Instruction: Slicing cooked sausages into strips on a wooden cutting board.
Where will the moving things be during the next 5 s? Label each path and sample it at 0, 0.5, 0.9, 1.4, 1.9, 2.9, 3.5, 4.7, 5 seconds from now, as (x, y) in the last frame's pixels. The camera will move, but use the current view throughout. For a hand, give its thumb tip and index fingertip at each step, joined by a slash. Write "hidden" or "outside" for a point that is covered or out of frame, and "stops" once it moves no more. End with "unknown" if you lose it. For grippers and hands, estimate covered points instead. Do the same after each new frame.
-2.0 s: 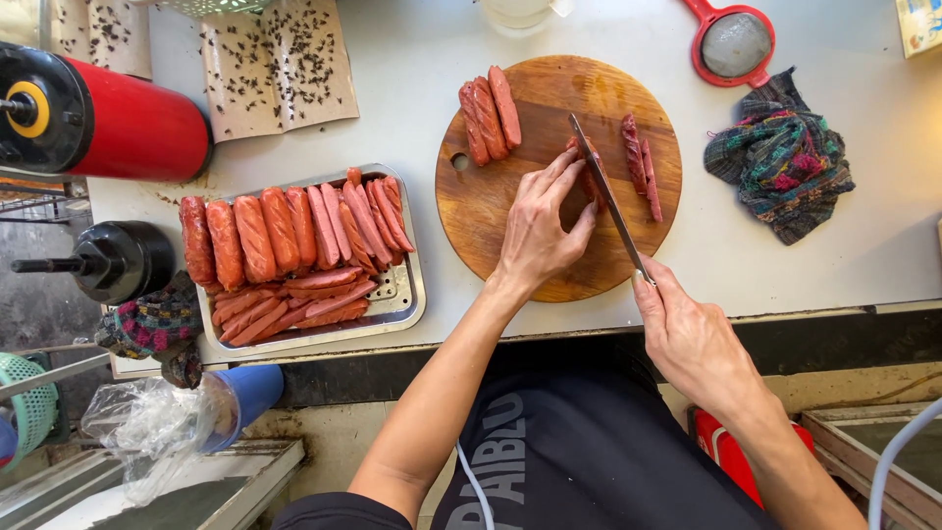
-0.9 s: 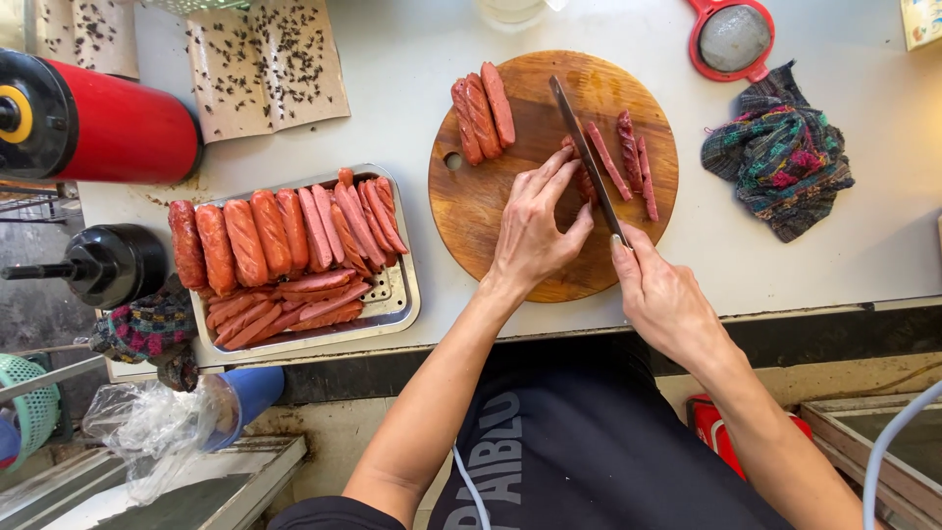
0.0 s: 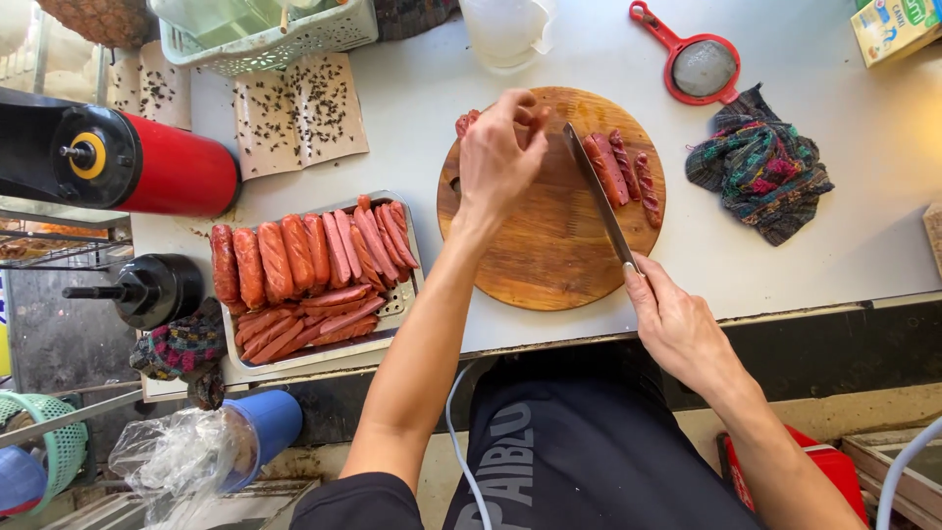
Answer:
kitchen knife with wooden handle: (611, 224) (598, 241) (589, 241) (582, 240) (577, 235) (601, 248) (602, 246) (584, 242) (584, 244)
scored cooked sausage: (533, 124) (559, 202) (562, 206) (559, 205) (554, 201) (546, 196) (586, 194) (578, 193) (578, 193)
scored cooked sausage: (475, 121) (475, 121) (475, 121) (475, 121) (475, 121) (475, 121) (499, 149) (553, 202) (550, 200)
left hand: (538, 128)/(528, 120) (564, 237)/(551, 200) (564, 242)/(543, 186) (564, 243)/(543, 187) (558, 244)/(541, 189) (567, 235)/(540, 180) (511, 165)/(490, 153) (556, 228)/(549, 192) (555, 229)/(548, 195)
right hand: (632, 274)/(634, 257) (618, 292)/(622, 266) (611, 294)/(615, 269) (604, 294)/(610, 267) (597, 282)/(603, 260) (622, 295)/(625, 279) (619, 292)/(624, 272) (602, 293)/(610, 267) (602, 296)/(610, 271)

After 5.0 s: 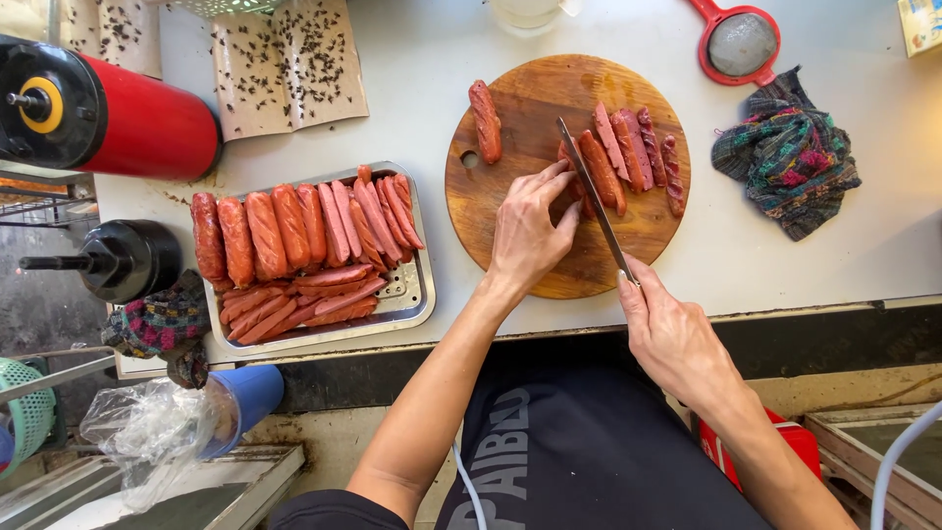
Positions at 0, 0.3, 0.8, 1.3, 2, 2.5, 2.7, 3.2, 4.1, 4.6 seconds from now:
kitchen knife with wooden handle: (606, 227) (593, 203) (616, 209) (601, 229) (587, 221) (593, 238) (586, 225) (593, 239) (612, 209) (727, 219)
scored cooked sausage: (486, 122) (486, 122) (486, 122) (541, 167) (563, 191) (557, 188) (548, 187) (548, 184) (621, 176) hidden
bunch of sausage strips: (636, 153) (636, 153) (636, 153) (636, 153) (636, 153) (636, 153) (636, 153) (636, 153) (636, 153) (657, 155)
left hand: (576, 208)/(571, 171) (575, 205)/(568, 170) (580, 212)/(571, 174) (554, 187)/(540, 161) (567, 220)/(552, 162) (564, 220)/(548, 166) (559, 222)/(546, 167) (556, 218)/(540, 162) (615, 190)/(593, 160) (664, 161)/(657, 125)
right hand: (625, 283)/(631, 257) (607, 252)/(612, 227) (632, 269)/(634, 243) (621, 282)/(623, 254) (606, 278)/(612, 247) (615, 292)/(619, 266) (608, 279)/(611, 253) (614, 290)/(615, 263) (631, 278)/(638, 231) (726, 282)/(735, 251)

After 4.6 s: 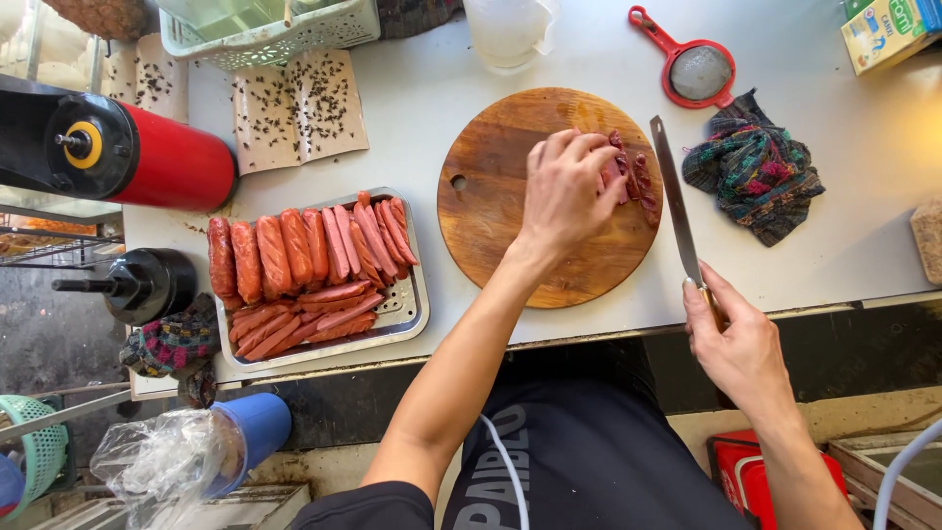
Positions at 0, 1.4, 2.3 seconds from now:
kitchen knife with wooden handle: (683, 231) (680, 271) (635, 250)
bunch of sausage strips: (615, 177) (556, 212) (555, 206)
left hand: (622, 181)/(612, 149) (532, 199)/(504, 174) (564, 233)/(496, 170)
right hand: (686, 290)/(696, 261) (720, 299)/(699, 289) (663, 247)/(652, 267)

